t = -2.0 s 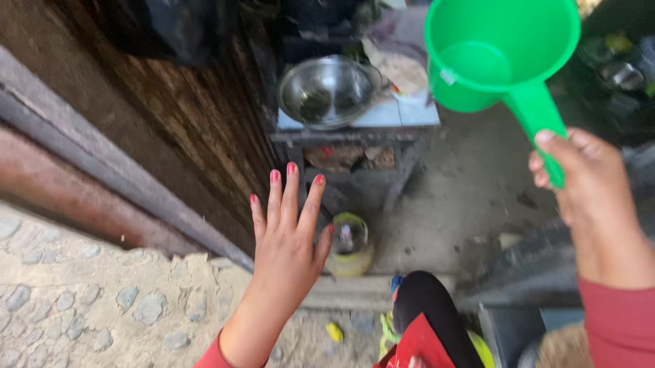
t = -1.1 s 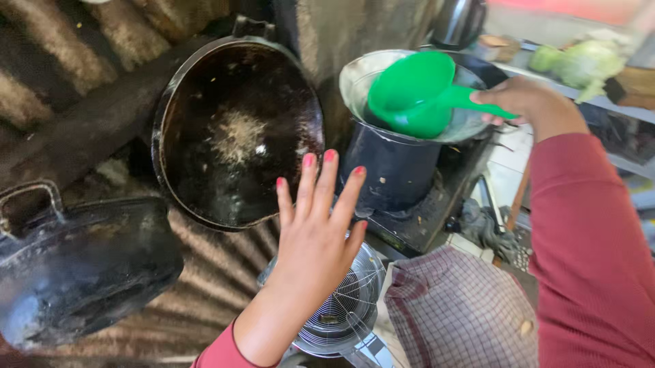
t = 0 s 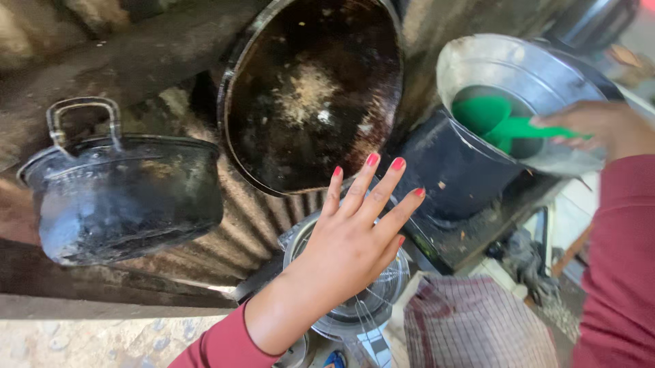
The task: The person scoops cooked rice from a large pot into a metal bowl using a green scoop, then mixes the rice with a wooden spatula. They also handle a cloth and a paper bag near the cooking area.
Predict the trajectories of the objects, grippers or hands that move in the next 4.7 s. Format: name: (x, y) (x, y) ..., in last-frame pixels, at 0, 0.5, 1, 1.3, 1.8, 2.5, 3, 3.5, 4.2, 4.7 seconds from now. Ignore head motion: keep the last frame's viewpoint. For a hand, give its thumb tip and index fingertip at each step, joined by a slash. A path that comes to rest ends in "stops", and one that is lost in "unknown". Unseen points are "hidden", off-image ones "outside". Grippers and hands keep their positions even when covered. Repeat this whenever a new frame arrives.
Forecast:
green plastic scoop: (489, 121) (571, 97) outside outside outside outside hidden hidden hidden hidden
left hand: (399, 241)/(418, 196) (397, 306)/(419, 261) outside outside outside outside outside outside outside outside
right hand: (536, 122)/(549, 134) outside outside outside outside outside unknown

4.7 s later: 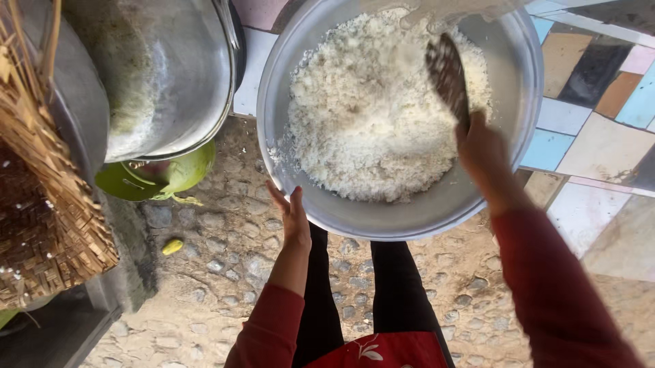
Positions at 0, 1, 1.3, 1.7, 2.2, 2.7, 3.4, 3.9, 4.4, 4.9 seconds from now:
dark wooden spatula: (450, 82) (390, 207) (379, 163) (313, 149) (456, 130) (442, 161) (461, 147) (378, 133) (395, 125) (382, 131)
left hand: (297, 183)/(265, 178) (296, 185)/(275, 181) (297, 189)/(272, 181) (309, 186)/(273, 170) (309, 188)/(278, 167) (326, 180)/(295, 156) (309, 194)/(279, 176) (308, 197)/(278, 179) (300, 193)/(272, 174) (277, 202)/(252, 182)
right hand: (453, 121)/(465, 117) (382, 213)/(389, 211) (375, 167)/(375, 173) (338, 176)/(345, 180) (455, 155)/(466, 159) (444, 199)/(452, 187) (454, 184)/(462, 188) (390, 175)/(390, 180) (413, 157)/(414, 163) (406, 150)/(417, 147)

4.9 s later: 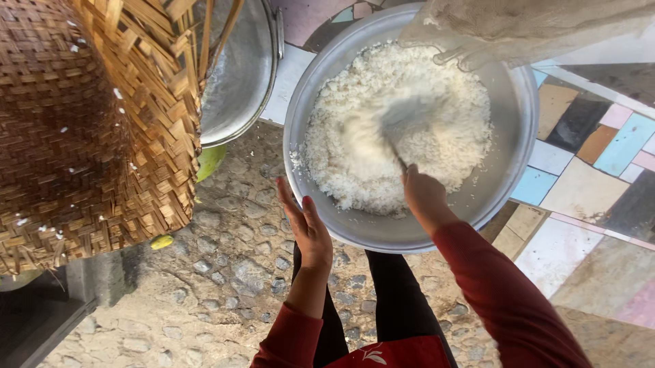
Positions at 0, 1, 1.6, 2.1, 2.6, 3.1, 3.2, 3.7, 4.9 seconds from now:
dark wooden spatula: (394, 151) (354, 201) (431, 205) (375, 109) (419, 172) (392, 188) (399, 187) (297, 324) hidden
left hand: (306, 199)/(279, 180) (318, 199)/(290, 179) (333, 208)/(305, 188) (343, 212)/(314, 189) (350, 205)/(321, 181) (337, 213)/(310, 187) (337, 217)/(306, 190) outside unknown
right hand: (413, 171)/(423, 170) (380, 212)/(387, 211) (426, 210)/(430, 225) (388, 138)/(389, 152) (436, 195)/(444, 194) (405, 212)/(414, 210) (408, 223)/(419, 212) (191, 351)/(172, 319) unknown

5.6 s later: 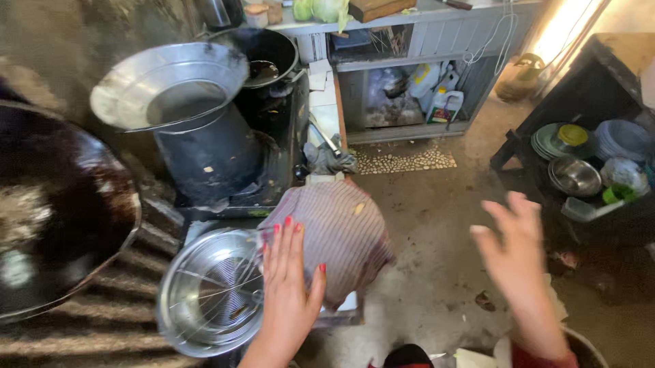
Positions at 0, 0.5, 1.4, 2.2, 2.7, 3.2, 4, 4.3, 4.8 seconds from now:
left hand: (322, 267)/(300, 225) (495, 114)/(487, 75) outside outside outside outside outside outside outside
right hand: (477, 231)/(488, 207) (570, 108)/(574, 86) outside outside outside outside outside outside outside

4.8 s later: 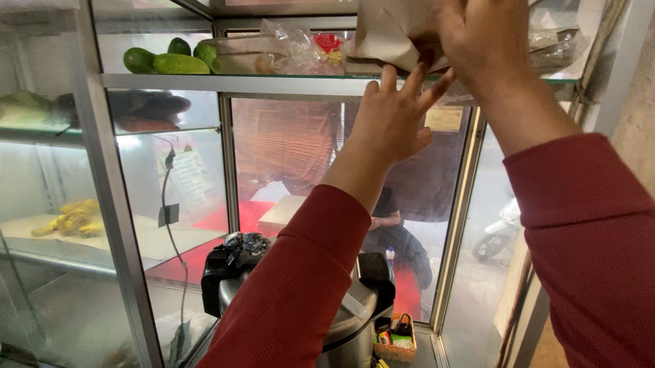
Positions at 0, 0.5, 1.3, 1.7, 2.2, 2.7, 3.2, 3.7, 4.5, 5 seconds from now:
brown paper sheet: (397, 31) (272, 192) outside outside hidden hidden hidden hidden hidden hidden
brown paper sheet: (404, 22) (263, 154) outside outside outside hidden outside hidden outside hidden
left hand: (423, 133)/(455, 71) (416, 154)/(429, 101) outside unknown

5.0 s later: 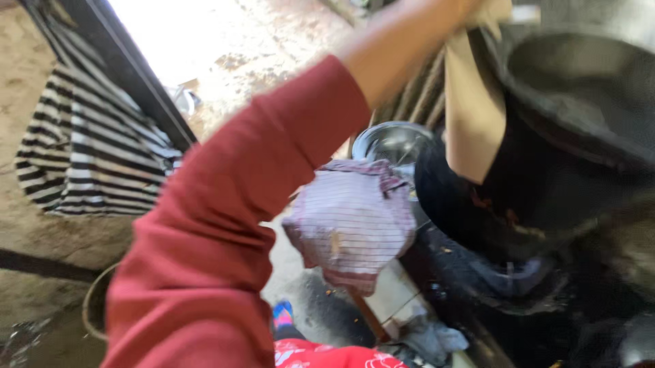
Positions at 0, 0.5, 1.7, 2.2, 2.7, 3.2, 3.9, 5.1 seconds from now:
blackened metal pot with flared rim: (558, 118) (340, 48) (288, 9) outside (217, 32) (204, 55) (191, 67) (163, 54)
brown paper sheet: (473, 102) (253, 44) outside outside (193, 54) (209, 92) (212, 103) (200, 87)
brown paper sheet: hidden hidden (332, 2) outside outside (181, 12) (150, 34) (118, 41)
left hand: (491, 10)/outside outside outside outside (189, 53)/(179, 57) (203, 95)/(199, 105) (206, 102)/(210, 107) (195, 88)/(197, 85)
right hand: (616, 186)/(616, 181) (399, 71)/(406, 70) outside/(337, 2) outside outside (179, 12)/(175, 8) (147, 37)/(145, 33) (113, 44)/(112, 40)

